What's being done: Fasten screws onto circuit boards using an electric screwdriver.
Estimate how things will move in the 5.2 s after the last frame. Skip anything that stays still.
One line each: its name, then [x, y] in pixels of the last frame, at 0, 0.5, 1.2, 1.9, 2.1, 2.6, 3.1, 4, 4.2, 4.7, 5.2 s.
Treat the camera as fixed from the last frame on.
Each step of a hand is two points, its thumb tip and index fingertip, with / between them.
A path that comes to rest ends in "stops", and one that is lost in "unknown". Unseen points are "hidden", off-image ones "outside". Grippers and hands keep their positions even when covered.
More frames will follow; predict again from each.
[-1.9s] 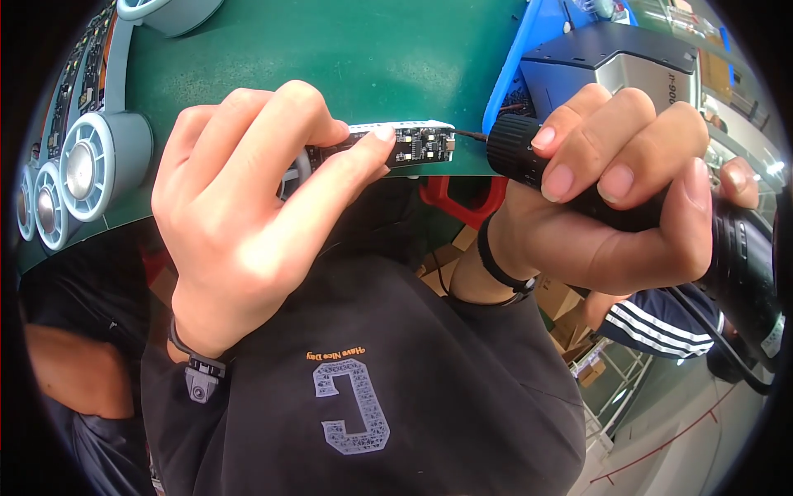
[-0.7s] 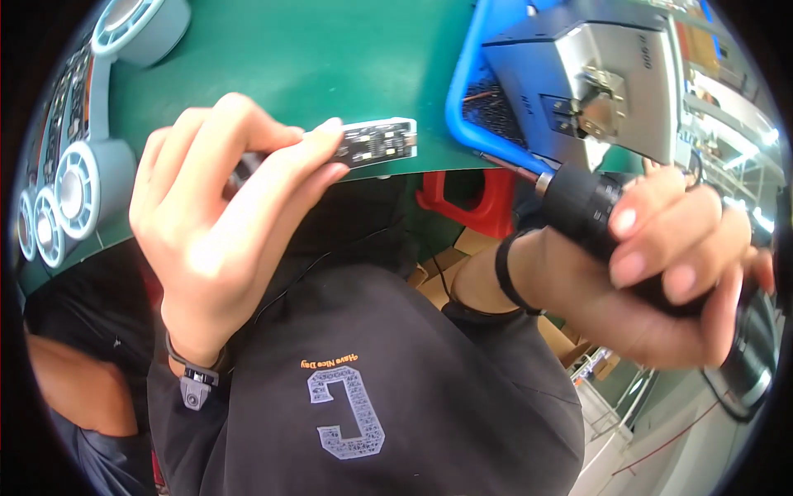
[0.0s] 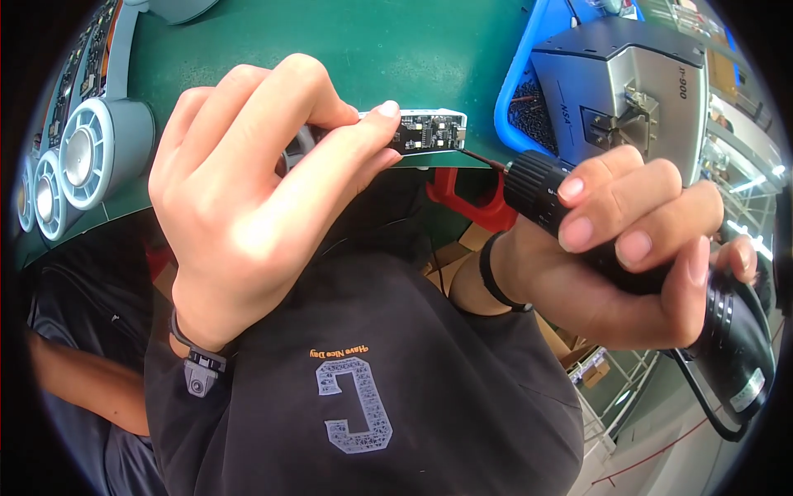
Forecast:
black electric screwdriver: [638, 258] [639, 263] [674, 261] [730, 236] [734, 234] [724, 245] [668, 329] [629, 337] [630, 356] [634, 351] [642, 373]
light blue handheld fan with exposed circuit board: [347, 136] [351, 135] [356, 130] [376, 122] [374, 122] [369, 126] [328, 151] [316, 151] [320, 151] [323, 152] [328, 152]
left hand: [358, 154]/[383, 110] [358, 152]/[388, 107] [342, 144]/[390, 99] [355, 128]/[346, 35] [353, 129]/[345, 44] [367, 140]/[364, 49] [344, 157]/[326, 63] [323, 159]/[314, 77] [328, 158]/[321, 72] [332, 157]/[322, 74] [337, 157]/[329, 74]
right hand: [707, 303]/[753, 252] [698, 305]/[743, 266] [728, 277]/[742, 249] [763, 246]/[742, 224] [770, 251]/[750, 234] [769, 260]/[745, 256] unknown

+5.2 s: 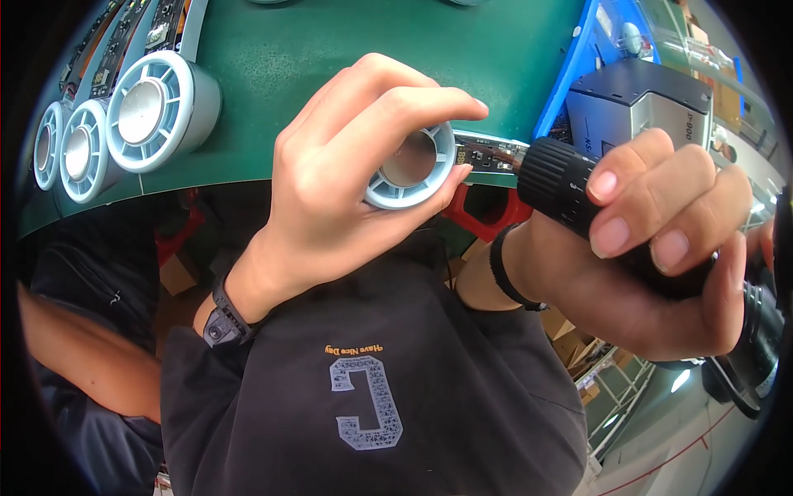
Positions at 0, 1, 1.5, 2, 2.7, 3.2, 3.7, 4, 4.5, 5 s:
black electric screwdriver: [657, 263] [646, 250] [665, 224] [732, 286] [686, 307] [617, 310] [612, 304] [650, 349] hidden [745, 287]
light blue handheld fan with exposed circuit board: [446, 156] [445, 157] [443, 156] [437, 128] [443, 146] [448, 159] [451, 160] [444, 155] [451, 141] outside
left hand: [440, 161]/[468, 102] [433, 163]/[463, 101] [436, 161]/[469, 101] [479, 142]/[507, 84] [459, 163]/[489, 96] [439, 178]/[474, 120] [434, 176]/[469, 121] [435, 178]/[462, 125] [441, 199]/[535, 143] unknown
right hand: [732, 281]/[725, 233] [734, 300]/[742, 209] unknown

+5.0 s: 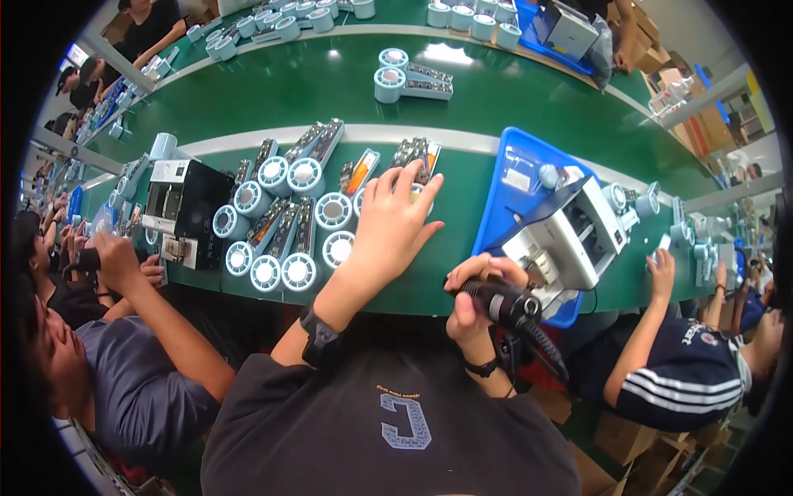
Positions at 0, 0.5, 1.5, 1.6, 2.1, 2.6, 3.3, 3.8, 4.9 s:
black electric screwdriver: [498, 304] [525, 278] [484, 307] [482, 308] [478, 291] [496, 296] [480, 330] [476, 326] [431, 358]
light blue handheld fan with exposed circuit board: [425, 167] [442, 185] [409, 297] [412, 299] [425, 305] [411, 301] [417, 306] [416, 303] [407, 295]
left hand: [434, 223]/[441, 186] [445, 199]/[465, 175] [401, 299]/[401, 287] [402, 296]/[399, 287] [404, 303]/[401, 294] [409, 304]/[419, 292] [399, 298]/[408, 272] [416, 299]/[422, 279] [418, 302]/[418, 291]
right hand: [459, 280]/[495, 251] [482, 276]/[518, 239] [473, 296]/[495, 262] [473, 295]/[494, 261] [472, 286]/[492, 253] [509, 301]/[515, 260] [502, 369]/[502, 315] [507, 347]/[505, 303] [425, 403]/[430, 365]

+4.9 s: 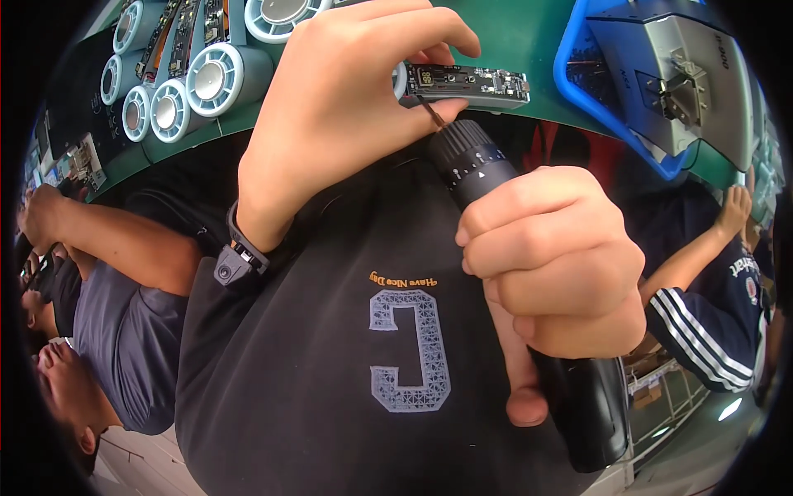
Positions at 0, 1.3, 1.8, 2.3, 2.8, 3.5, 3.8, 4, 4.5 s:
black electric screwdriver: [539, 285] [550, 298] [561, 276] [553, 279] [547, 270] [615, 264] [636, 250] [659, 219] [663, 198]
light blue handheld fan with exposed circuit board: [434, 82] [424, 82] [432, 84] [427, 84] [422, 87] [424, 95] [421, 103] [421, 100] [423, 77]
left hand: [488, 95]/[502, 62] [445, 101]/[461, 62] [453, 97]/[470, 58] [440, 98]/[451, 57] [432, 97]/[445, 59] [436, 104]/[430, 79] [437, 119]/[426, 99] [440, 123]/[431, 101] [446, 93]/[439, 82]
right hand: [515, 432]/[540, 317] [510, 447]/[547, 336] [529, 454]/[557, 313] [499, 438]/[533, 293] [496, 411]/[518, 296] [594, 435]/[628, 307] [624, 397]/[652, 268] [693, 331]/[683, 195] [673, 286]/[734, 214]

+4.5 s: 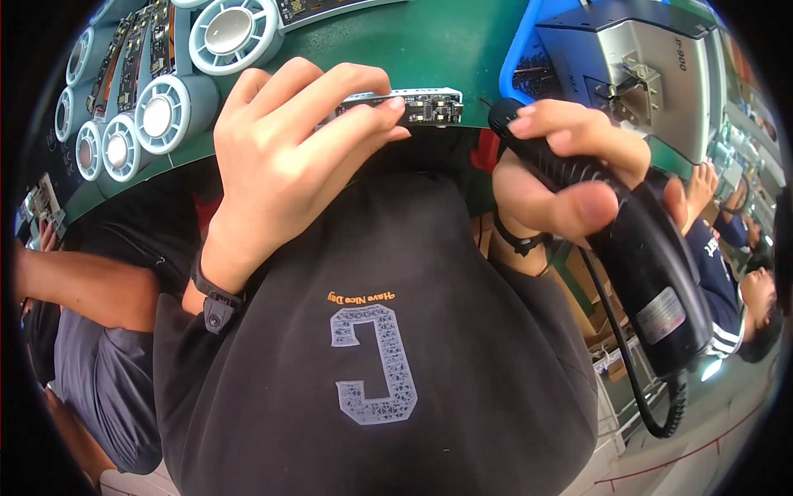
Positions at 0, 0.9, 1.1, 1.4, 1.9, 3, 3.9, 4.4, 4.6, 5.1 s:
black electric screwdriver: [613, 223] [746, 194] [739, 180] [658, 219] [612, 184] [640, 186] [642, 228] [587, 209] [575, 210] [657, 210]
light blue handheld fan with exposed circuit board: [362, 109] [399, 89] [389, 92] [362, 105] [360, 109] [372, 92] [372, 98] [365, 105] [361, 106] [383, 91]
left hand: [387, 123]/[378, 115] [410, 94]/[419, 84] [404, 97]/[409, 87] [370, 114]/[402, 91] [374, 118]/[403, 94] [398, 97]/[416, 72] [379, 104]/[398, 79] [371, 112]/[394, 84] [368, 114]/[393, 85] [386, 102]/[407, 78]
right hand: [624, 309]/[691, 234] [772, 191]/[760, 168] [768, 181]/[761, 156] [739, 264]/[747, 222] [688, 208]/[727, 150] [701, 201]/[719, 165] [698, 263]/[750, 201] [607, 229]/[683, 174] [583, 222]/[655, 175] [688, 229]/[723, 199]

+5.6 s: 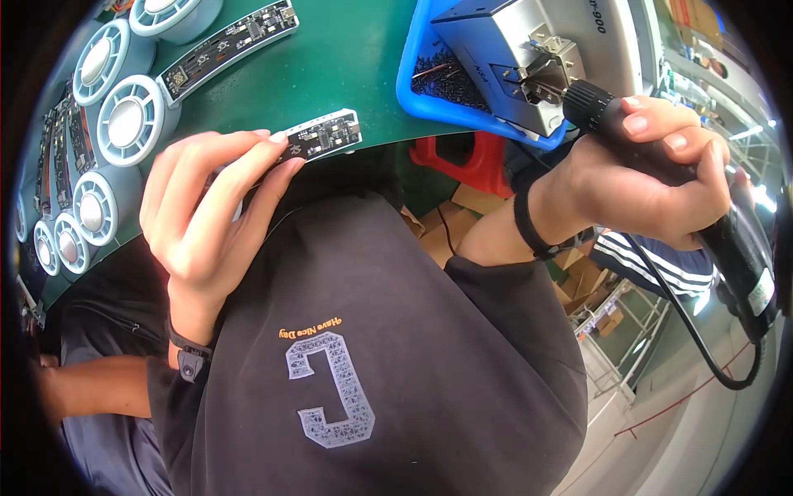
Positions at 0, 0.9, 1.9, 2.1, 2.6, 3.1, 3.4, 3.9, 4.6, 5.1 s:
black electric screwdriver: [688, 180] [210, 385] [118, 355] [149, 282] [182, 205] [197, 222] [631, 153] [694, 167] [284, 333] [231, 333]
light blue handheld fan with exposed circuit board: [266, 159] [211, 216] [198, 216] [186, 195] [204, 160] [198, 157] [240, 150] [269, 154] [227, 197] [224, 201]
left hand: [282, 156]/[277, 140] [235, 204]/[185, 189] [227, 203]/[168, 193] [226, 193]/[156, 191] [238, 161]/[164, 180] [244, 159]/[151, 184] [272, 162]/[189, 147] [291, 156]/[221, 130] [266, 202]/[190, 181] [261, 206]/[191, 190]
right hand: [713, 154]/[710, 145] [277, 489]/[142, 482] unknown

